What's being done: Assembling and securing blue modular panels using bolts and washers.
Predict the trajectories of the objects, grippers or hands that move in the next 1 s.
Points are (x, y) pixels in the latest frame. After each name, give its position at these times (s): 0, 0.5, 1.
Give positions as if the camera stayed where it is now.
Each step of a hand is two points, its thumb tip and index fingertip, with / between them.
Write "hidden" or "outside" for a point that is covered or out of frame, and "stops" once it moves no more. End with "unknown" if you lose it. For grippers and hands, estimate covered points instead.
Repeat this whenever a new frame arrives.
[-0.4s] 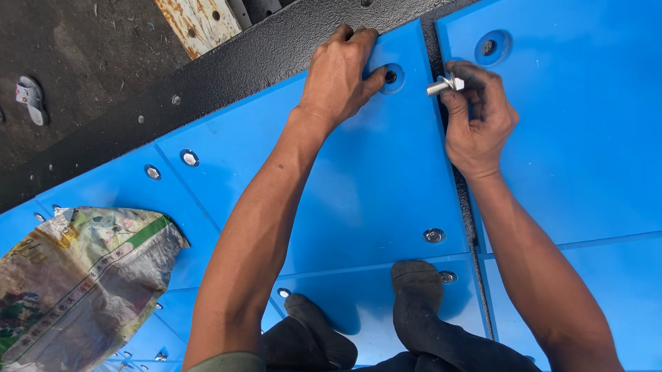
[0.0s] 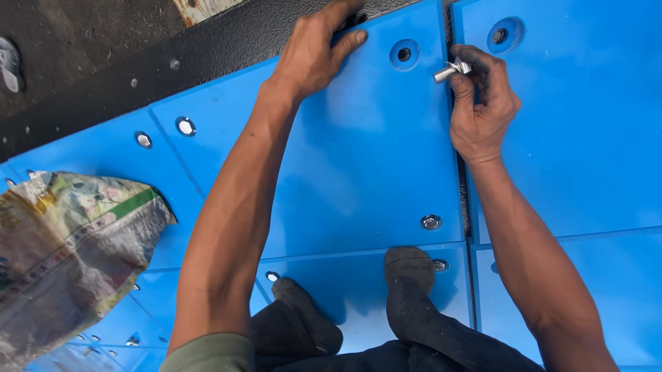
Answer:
silver hex bolt with washer: (452, 70) (373, 97) hidden
left hand: (365, 40)/(362, 7) (194, 304)/(200, 279) (210, 313)/(213, 295)
right hand: (449, 72)/(461, 56) (389, 105)/(376, 83) (621, 207)/(635, 191)

